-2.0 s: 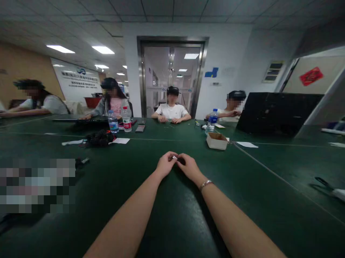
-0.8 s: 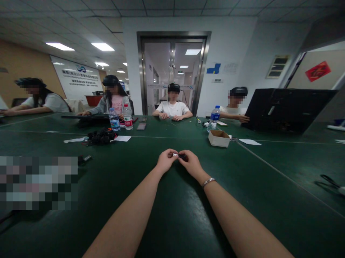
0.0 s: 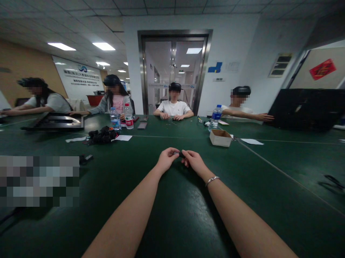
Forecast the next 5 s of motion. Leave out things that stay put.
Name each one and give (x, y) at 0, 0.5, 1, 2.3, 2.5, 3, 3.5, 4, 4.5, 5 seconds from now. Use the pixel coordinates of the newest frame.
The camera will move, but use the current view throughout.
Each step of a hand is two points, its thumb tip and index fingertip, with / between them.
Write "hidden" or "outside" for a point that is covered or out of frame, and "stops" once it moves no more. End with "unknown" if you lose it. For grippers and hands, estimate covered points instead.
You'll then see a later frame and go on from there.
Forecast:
left hand: (179, 155)/(179, 152) (180, 156)/(178, 150) (177, 150)/(177, 153) (174, 148)/(174, 158) (176, 149)/(175, 157) (178, 151)/(176, 150) (180, 152)/(178, 152) (180, 151)/(178, 152) (180, 153)/(178, 152) (178, 153)/(177, 152)

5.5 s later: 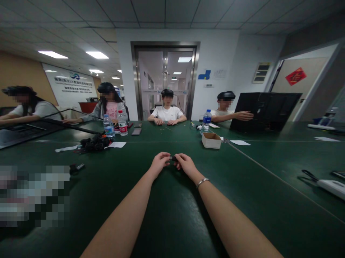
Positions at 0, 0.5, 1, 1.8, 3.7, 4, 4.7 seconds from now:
black strap with metal clip: (174, 160) (174, 159) (175, 160) (175, 163) (283, 190) (282, 191) hidden
black strap with metal clip: (75, 169) (75, 169) (75, 169) (75, 169) hidden hidden (170, 168)
left hand: (170, 157)/(170, 155) (170, 156)/(170, 155) (171, 156)/(171, 157) (171, 154)/(169, 164) (101, 163)/(100, 165) (128, 164)/(128, 161) (171, 170)/(171, 170)
right hand: (174, 155)/(174, 158) (175, 154)/(174, 158) (175, 154)/(174, 158) (170, 165)/(168, 162) (276, 187)/(272, 186) (271, 192)/(275, 189) unknown

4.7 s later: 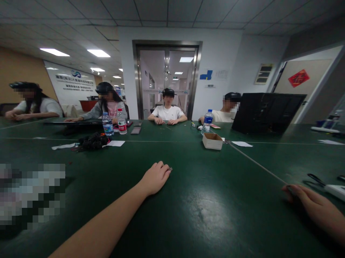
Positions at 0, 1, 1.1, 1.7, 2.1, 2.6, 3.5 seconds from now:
black strap with metal clip: (170, 169) (168, 172) (168, 173) (165, 173) (165, 173) (171, 160) (173, 163)
left hand: (170, 171)/(170, 171) (171, 174)/(170, 173) (170, 175)/(170, 173) (171, 176)/(170, 173) (171, 176)/(170, 173) (171, 159)/(173, 160) (169, 163)/(170, 163)

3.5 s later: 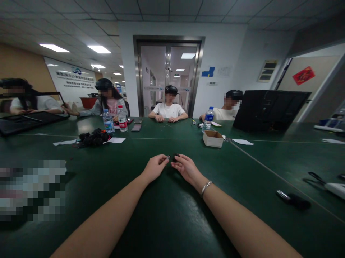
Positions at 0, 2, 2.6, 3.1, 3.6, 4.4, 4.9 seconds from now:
left hand: (169, 159)/(170, 160) (138, 228)/(156, 198) (172, 161)/(172, 161) (168, 159)/(167, 157) (168, 158)/(166, 160) (167, 158)/(166, 152) (166, 157)/(166, 158)
right hand: (175, 157)/(176, 155) (173, 161)/(175, 155) (171, 158)/(175, 154) (170, 159)/(170, 155) (169, 165)/(170, 158) (171, 157)/(169, 158) (170, 161)/(170, 156)

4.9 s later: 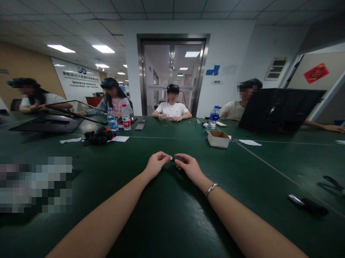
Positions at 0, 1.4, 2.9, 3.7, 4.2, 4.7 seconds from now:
left hand: (171, 157)/(170, 158) (168, 152)/(164, 164) (170, 158)/(169, 160) (171, 158)/(169, 161) (170, 156)/(170, 158) (171, 157)/(171, 157)

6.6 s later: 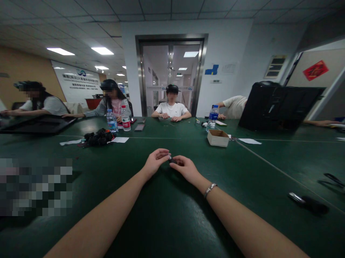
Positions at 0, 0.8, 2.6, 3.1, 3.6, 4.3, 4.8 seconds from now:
black strap with metal clip: (308, 202) (308, 202) (308, 202) (286, 191) (209, 166) (181, 163) (181, 164)
black strap with metal clip: (174, 161) (175, 164) hidden hidden hidden hidden (60, 183)
left hand: (169, 157)/(168, 152) (175, 157)/(170, 160) (119, 159)/(116, 163) (75, 174)/(71, 181) (75, 181)/(72, 183) (75, 173)/(77, 169) (172, 165)/(172, 155)
right hand: (170, 164)/(171, 161) (170, 167)/(174, 164) (220, 171)/(219, 162) (273, 188)/(272, 185) (205, 166)/(204, 166) (177, 164)/(177, 163) (180, 161)/(177, 161)

